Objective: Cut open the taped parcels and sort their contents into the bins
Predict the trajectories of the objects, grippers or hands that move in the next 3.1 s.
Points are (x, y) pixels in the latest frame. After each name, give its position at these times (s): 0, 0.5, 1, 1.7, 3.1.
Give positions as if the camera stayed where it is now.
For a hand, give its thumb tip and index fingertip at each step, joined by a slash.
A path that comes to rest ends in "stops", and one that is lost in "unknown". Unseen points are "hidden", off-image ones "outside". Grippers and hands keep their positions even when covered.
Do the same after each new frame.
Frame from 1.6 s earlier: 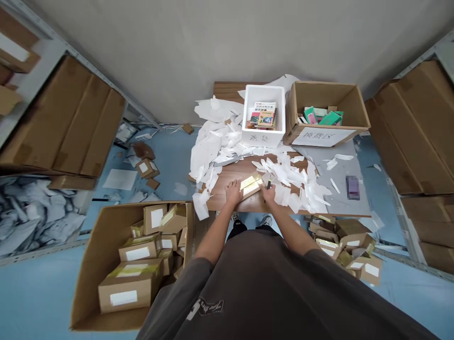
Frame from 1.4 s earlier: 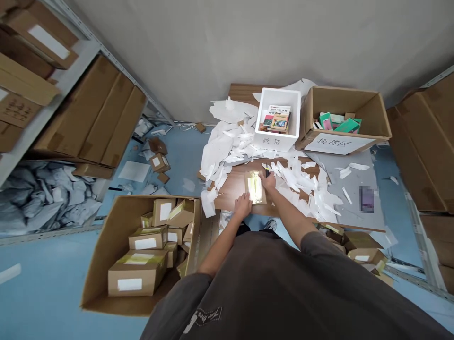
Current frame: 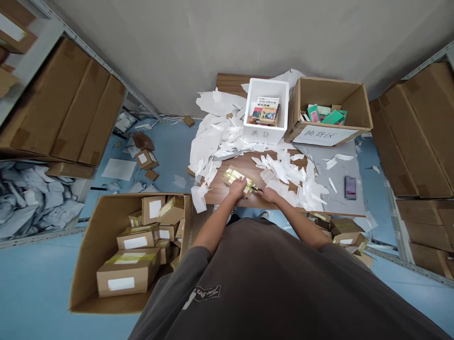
utility knife: (257, 191) (260, 191) (257, 193) (257, 195) (271, 194)
left hand: (242, 197)/(247, 178) (240, 196)/(246, 179) (241, 196)/(246, 179) (241, 195)/(246, 180) (244, 183)/(242, 174)
right hand: (257, 193)/(261, 195) (257, 190)/(261, 197) (252, 192)/(259, 197) (253, 195)/(261, 197) (267, 194)/(270, 195)

